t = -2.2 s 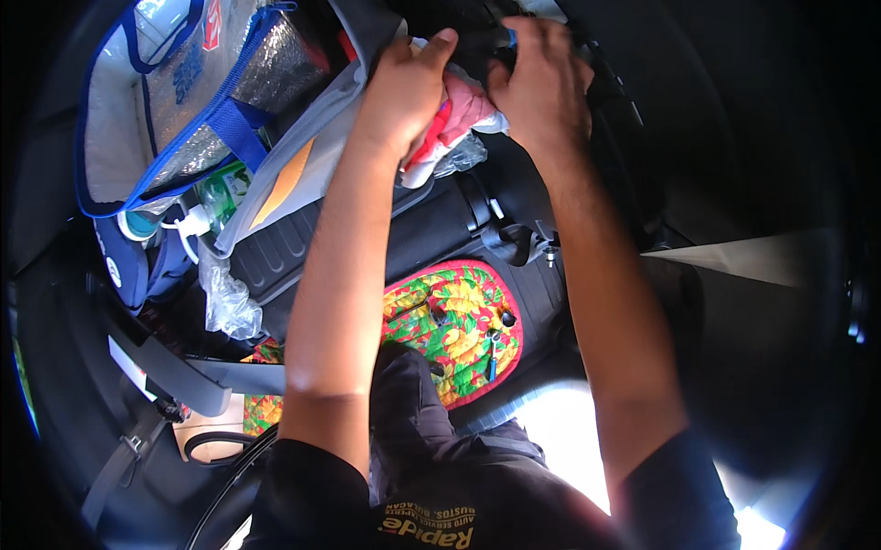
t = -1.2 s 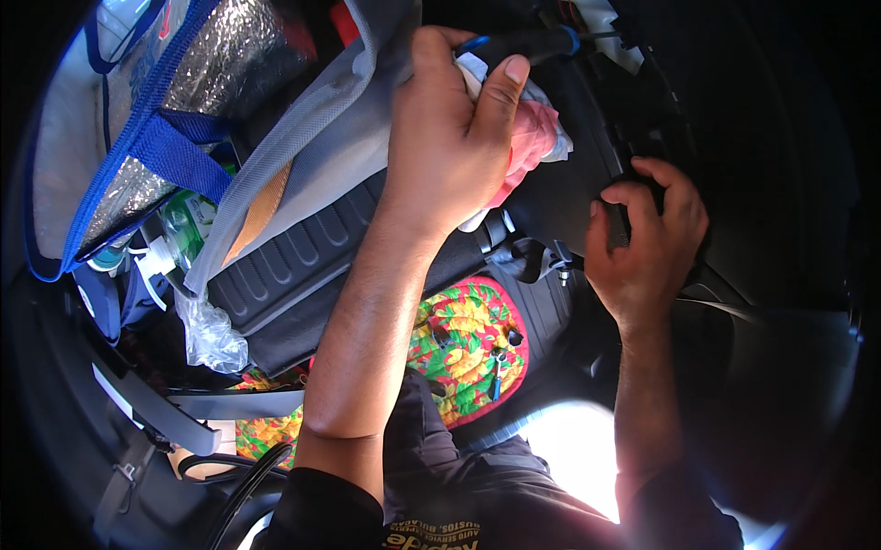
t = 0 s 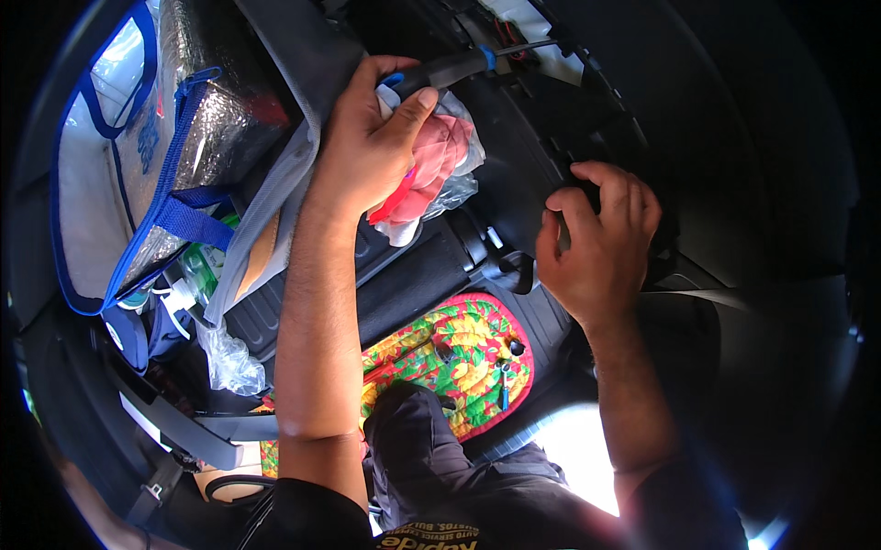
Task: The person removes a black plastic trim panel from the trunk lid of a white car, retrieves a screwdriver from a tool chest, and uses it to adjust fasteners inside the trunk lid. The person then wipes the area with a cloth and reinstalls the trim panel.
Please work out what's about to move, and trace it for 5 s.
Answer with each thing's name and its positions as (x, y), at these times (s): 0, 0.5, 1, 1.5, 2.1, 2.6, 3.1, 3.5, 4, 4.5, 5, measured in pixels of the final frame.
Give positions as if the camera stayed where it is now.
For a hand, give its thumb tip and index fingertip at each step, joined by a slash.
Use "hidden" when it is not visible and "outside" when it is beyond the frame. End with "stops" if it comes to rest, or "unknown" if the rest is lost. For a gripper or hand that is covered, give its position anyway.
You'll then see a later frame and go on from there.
black and blue screwdriver: (465, 63) (459, 56) (464, 59) (464, 60) (465, 61) (464, 62) (425, 80) (424, 74) (417, 92) (420, 89) (425, 76)
pink and white cloth: (432, 158) (434, 143) (440, 149) (433, 152) (431, 146) (438, 154) (432, 183) (429, 175) (424, 182) stops
left hand: (434, 89)/(418, 73) (420, 65)/(395, 65) (402, 55)/(398, 84) (401, 70)/(394, 93) (391, 78)/(405, 95) (392, 72)/(413, 114) (370, 70)/(398, 134) (383, 92)/(395, 100) (378, 90)/(383, 101) (373, 77)/(388, 93) (382, 86)/(392, 96)
right hand: (561, 214)/(560, 205) (559, 216)/(560, 205) (560, 215)/(560, 205) (563, 216)/(560, 208) (564, 220)/(561, 210) (564, 219)/(563, 209) (439, 91)/(427, 58) (436, 90)/(430, 50) (439, 96)/(427, 65) (436, 97)/(422, 60) (437, 91)/(424, 54)

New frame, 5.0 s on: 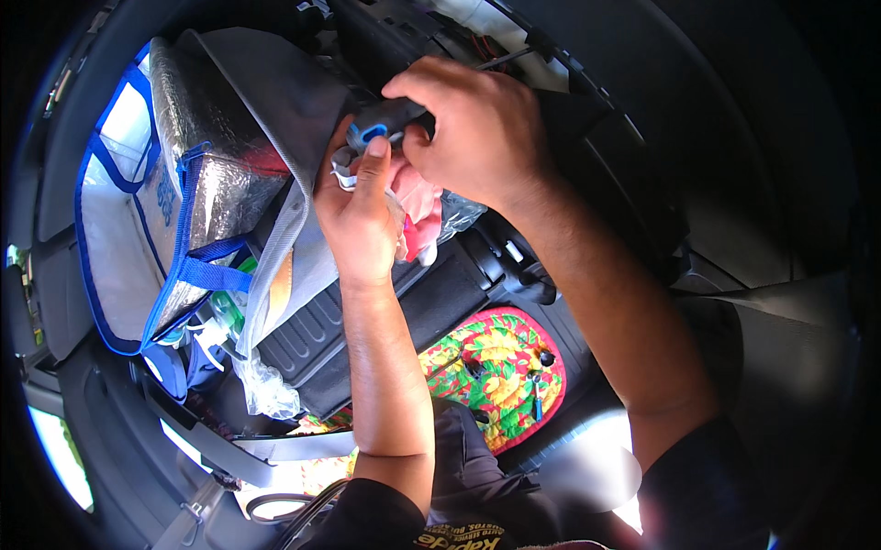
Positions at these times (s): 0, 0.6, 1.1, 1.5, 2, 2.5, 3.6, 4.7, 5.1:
black and blue screwdriver: (405, 111) (403, 127) (408, 121) (405, 116) (400, 121) (404, 113) (400, 118) (398, 117) (372, 110)
pink and white cloth: (416, 209) (421, 213) (420, 210) (421, 209) (418, 209) (420, 206) (420, 209) (527, 420) (527, 420)
left hand: (363, 130)/(378, 134) (375, 142)/(370, 117) (376, 141)/(375, 118) (370, 129)/(380, 127) (361, 122)/(366, 118) (363, 120)/(374, 124) (357, 131)/(379, 124) (529, 369)/(522, 351) (518, 47)/(513, 26)
right hand: (420, 123)/(400, 90) (415, 132)/(386, 105) (425, 126)/(392, 97) (422, 123)/(397, 90) (416, 121)/(406, 86) (427, 106)/(417, 87) (432, 122)/(412, 91) (413, 124)/(399, 89) (399, 121)/(399, 84)

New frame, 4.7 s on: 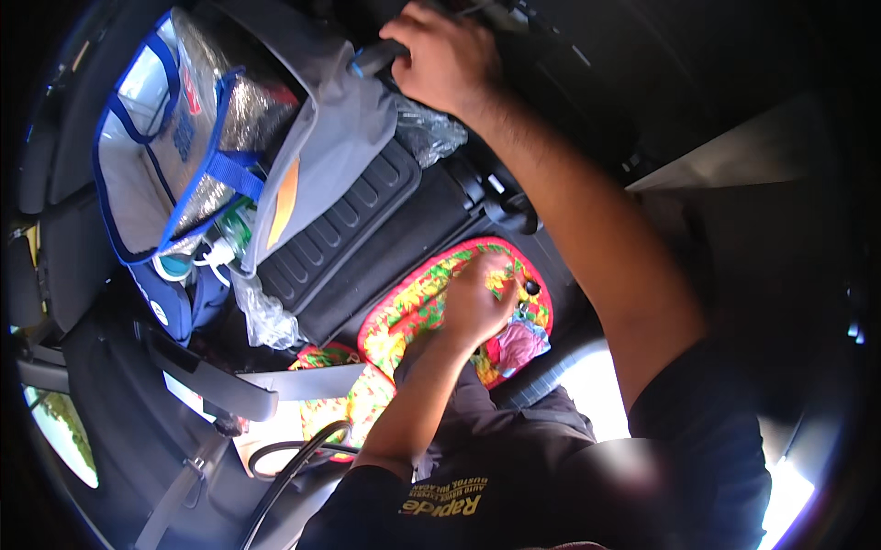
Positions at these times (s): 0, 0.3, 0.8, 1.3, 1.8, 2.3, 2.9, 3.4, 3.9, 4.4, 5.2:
black and blue screwdriver: (390, 52) (370, 48) (410, 42) (505, 321) (522, 245) (533, 251) stops
left hand: (511, 278)/(504, 259) outside outside outside outside outside outside outside (493, 3)/outside outside/(484, 1) outside/(476, 1)
right hand: (401, 59)/(390, 33) (391, 57)/(390, 31) (371, 122)/(361, 106) (507, 330)/(496, 318) (521, 256)/(524, 240) (544, 332)/(544, 312) (545, 350)/(547, 339) stops

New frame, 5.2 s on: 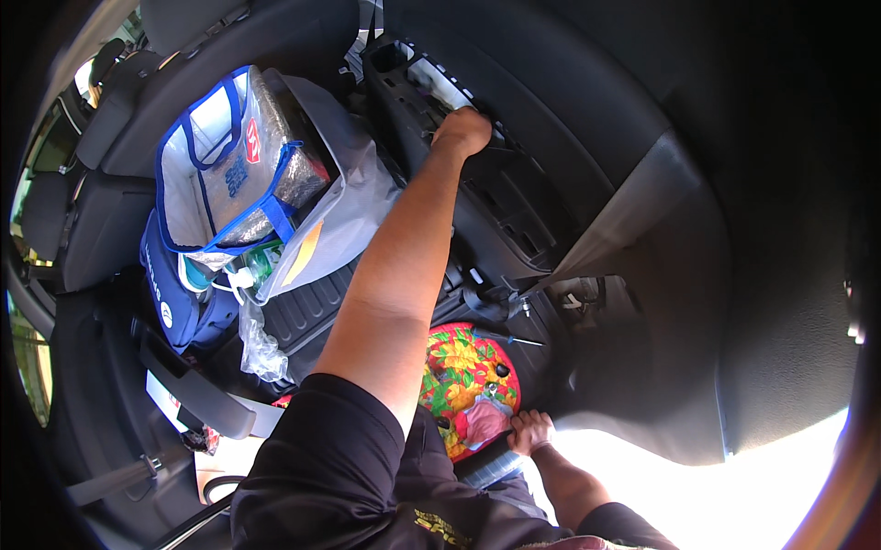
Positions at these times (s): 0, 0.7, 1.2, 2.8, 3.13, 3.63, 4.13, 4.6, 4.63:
left hand: (477, 116)/(471, 121) (480, 115)/(473, 117) (478, 117)/(476, 121) (481, 382)/(475, 376) (504, 152)/(499, 136) (512, 157)/(513, 152) (484, 89)/(480, 95) (487, 73)/(488, 87) (486, 73)/(488, 88)
right hand: (513, 435)/(515, 423) (512, 435)/(515, 422) (513, 435)/(515, 423) (566, 463)/(561, 457) (729, 415)/(793, 423) (726, 421)/(792, 423) (725, 423)/(782, 410) (725, 424)/(784, 403) (725, 424)/(784, 402)

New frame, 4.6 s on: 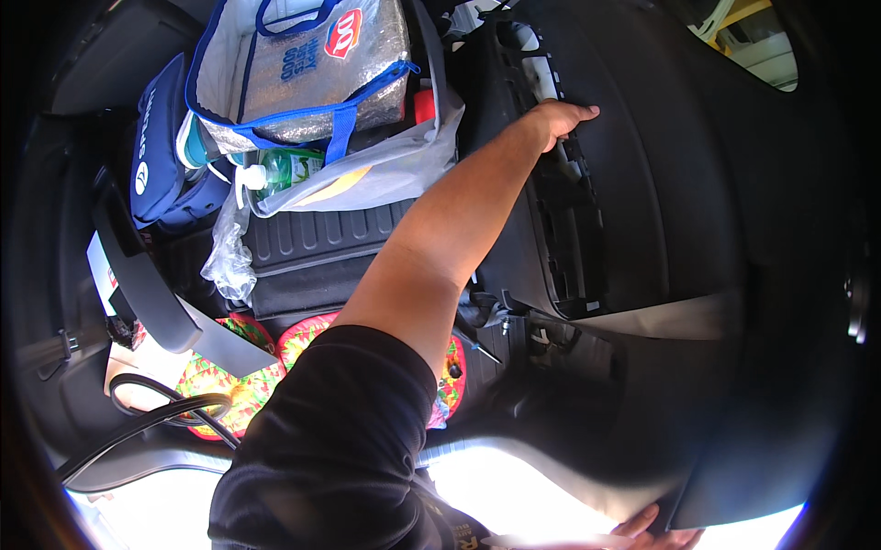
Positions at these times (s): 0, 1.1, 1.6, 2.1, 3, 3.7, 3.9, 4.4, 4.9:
left hand: (598, 110)/(587, 121) (601, 109)/(575, 102) (475, 417)/(473, 393) (471, 439)/(467, 422) (683, 258)/(732, 251) (673, 242)/(726, 201) (667, 221)/(723, 172) (663, 231)/(721, 191) (663, 232)/(721, 197)
right hand: (655, 500)/(704, 500) (646, 502)/(699, 516) (655, 494)/(699, 497) (656, 514)/(689, 526) (689, 271)/(722, 254) (705, 271)/(739, 266) (703, 251)/(736, 257) (700, 254)/(733, 256) (694, 257)/(729, 263)

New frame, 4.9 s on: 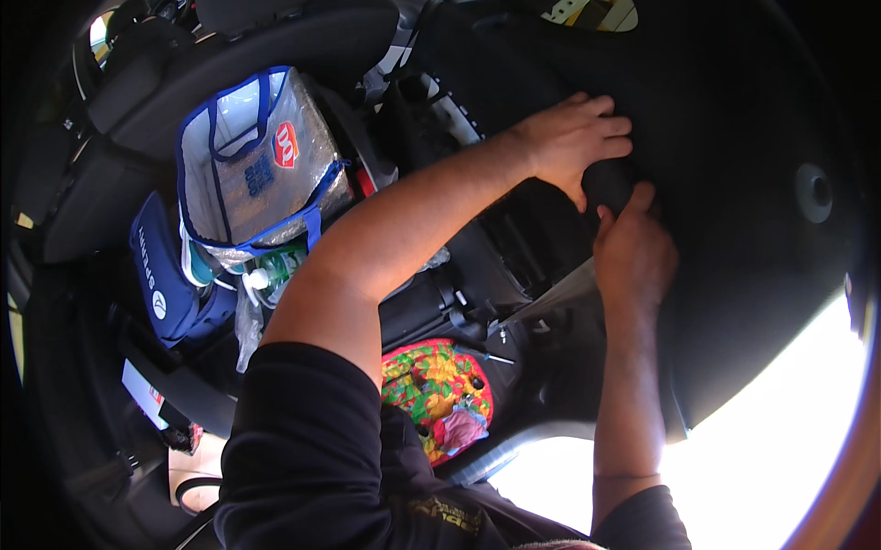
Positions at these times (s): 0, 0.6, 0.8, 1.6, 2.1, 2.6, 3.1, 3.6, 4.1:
left hand: (579, 202)/(614, 152) (546, 149)/(571, 81) (544, 158)/(579, 86) (548, 150)/(571, 93) (534, 37)/(524, 20) (539, 24)/(521, 17) (531, 25)/(517, 20) (528, 42)/(522, 31) (526, 54)/(520, 37)
right hand: (607, 210)/(639, 200) (610, 211)/(643, 197) (612, 212)/(644, 198) (613, 219)/(642, 199) (616, 219)/(645, 197) (618, 224)/(649, 199) (618, 222)/(648, 198) (625, 222)/(650, 197) (629, 232)/(642, 208)

